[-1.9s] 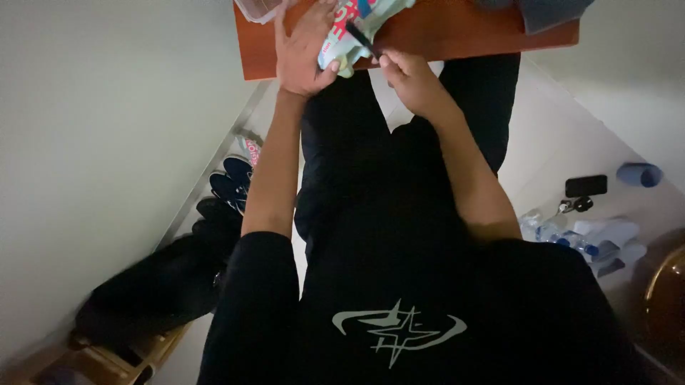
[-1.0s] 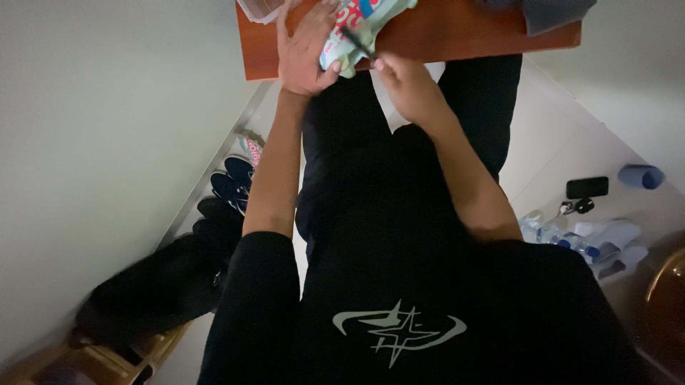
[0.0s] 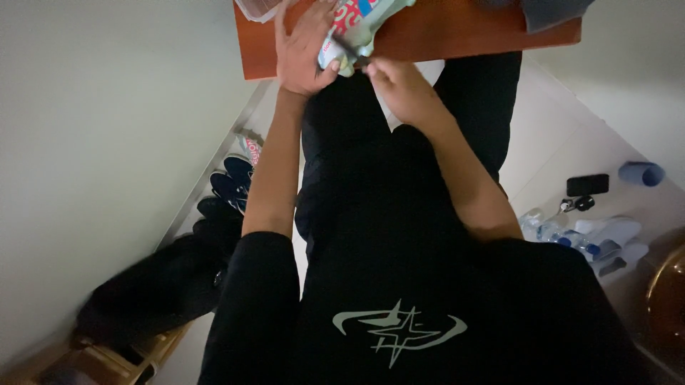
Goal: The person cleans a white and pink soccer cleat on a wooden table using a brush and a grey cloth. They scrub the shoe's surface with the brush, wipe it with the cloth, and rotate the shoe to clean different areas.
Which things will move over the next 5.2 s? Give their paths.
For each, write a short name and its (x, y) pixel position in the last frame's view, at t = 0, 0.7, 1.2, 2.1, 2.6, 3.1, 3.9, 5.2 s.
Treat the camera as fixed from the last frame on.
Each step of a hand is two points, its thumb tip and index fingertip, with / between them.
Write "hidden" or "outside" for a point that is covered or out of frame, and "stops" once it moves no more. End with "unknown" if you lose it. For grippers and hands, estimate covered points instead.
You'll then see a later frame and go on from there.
black cleaning brush: (356, 57) (372, 41) (361, 53) (359, 53) (374, 43) (384, 30) (368, 49) (359, 57)
right hand: (369, 69)/(371, 90) (381, 55)/(386, 73) (373, 60)/(373, 81) (368, 63)/(366, 72) (388, 47)/(384, 69) (392, 48)/(395, 64) (379, 57)/(385, 79) (370, 65)/(379, 88)

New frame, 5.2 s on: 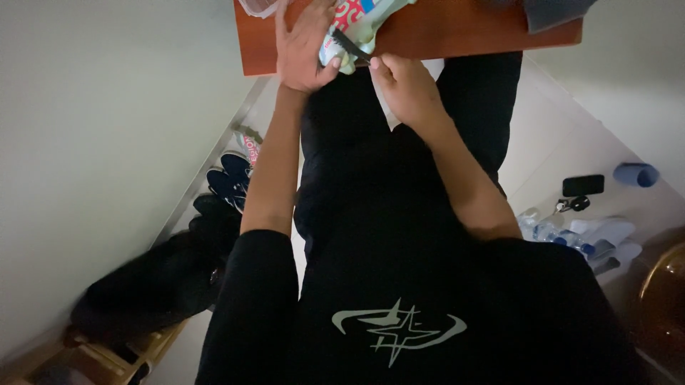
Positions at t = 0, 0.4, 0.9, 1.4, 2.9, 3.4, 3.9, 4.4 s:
black cleaning brush: (361, 53) (379, 37) (379, 36) (355, 59) outside outside outside (388, 31)
white and pink soccer cleat: (367, 11) (367, 10) (365, 12) (365, 13) outside outside outside outside
right hand: (372, 61)/(380, 85) (394, 44)/(390, 64) (390, 47)/(396, 70) (367, 67)/(377, 89) outside outside outside (398, 47)/(394, 27)

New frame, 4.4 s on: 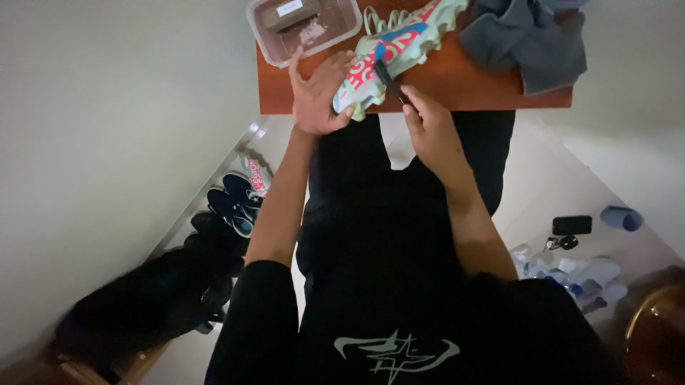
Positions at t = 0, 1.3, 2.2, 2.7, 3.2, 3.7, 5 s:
black cleaning brush: (397, 91) (379, 101) (395, 87) (412, 75) (393, 86) (391, 89) (401, 80)
right hand: (406, 106)/(403, 87) (395, 123)/(386, 94) (406, 105)/(403, 83) (421, 95)/(418, 71) (404, 108)/(399, 84) (404, 109)/(397, 84) (412, 102)/(409, 78)

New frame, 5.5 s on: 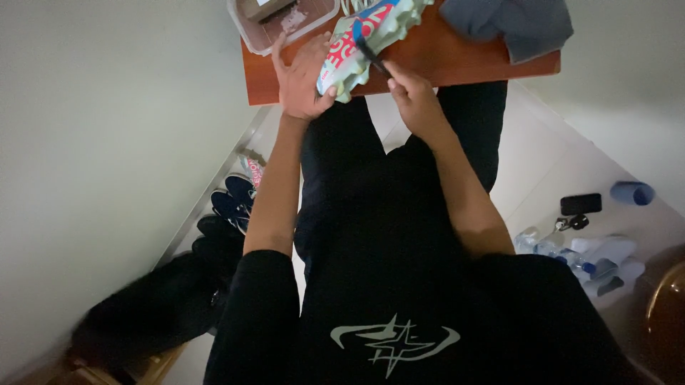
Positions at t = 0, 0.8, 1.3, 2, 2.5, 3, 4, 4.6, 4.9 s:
black cleaning brush: (378, 63) (385, 53) (376, 62) (375, 68) (388, 51) (386, 55) (389, 50) (393, 48) (387, 52)
right hand: (390, 82)/(383, 62) (396, 75)/(397, 57) (389, 83)/(381, 68) (387, 85)/(384, 67) (400, 74)/(401, 56) (396, 75)/(389, 70) (398, 70)/(391, 68) (403, 68)/(401, 53) (399, 73)/(401, 57)

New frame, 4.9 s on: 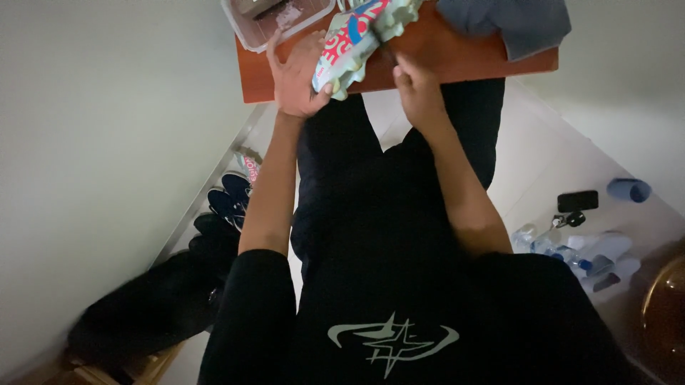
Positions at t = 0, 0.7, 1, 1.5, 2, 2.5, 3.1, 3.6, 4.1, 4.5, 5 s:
black cleaning brush: (384, 49) (392, 42) (388, 48) (382, 54) (389, 47) (374, 65) (374, 61) (392, 47) (374, 63) (384, 53) (387, 46)
right hand: (396, 70)/(398, 54) (401, 64)/(399, 79) (398, 68)/(393, 82) (394, 75)/(391, 58) (401, 68)/(396, 52) (388, 81)/(388, 64) (388, 81)/(388, 64) (402, 67)/(404, 51) (387, 80)/(383, 63) (396, 72)/(397, 57) (398, 70)/(402, 53)

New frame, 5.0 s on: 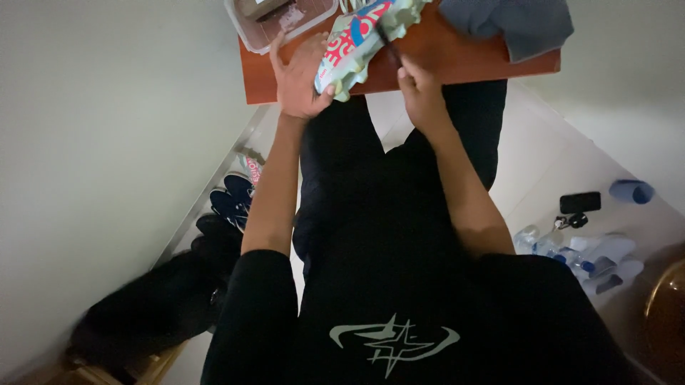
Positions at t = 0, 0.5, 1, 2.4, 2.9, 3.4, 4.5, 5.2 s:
black cleaning brush: (390, 47) (384, 54) (391, 47) (394, 44) (395, 46) (386, 48) (384, 52) (378, 60)
right hand: (401, 71)/(405, 53) (395, 75)/(398, 58) (399, 68)/(396, 81) (397, 63)/(388, 54) (394, 57)/(384, 60) (391, 69)/(381, 63) (391, 73)/(387, 85) (389, 77)/(379, 66)

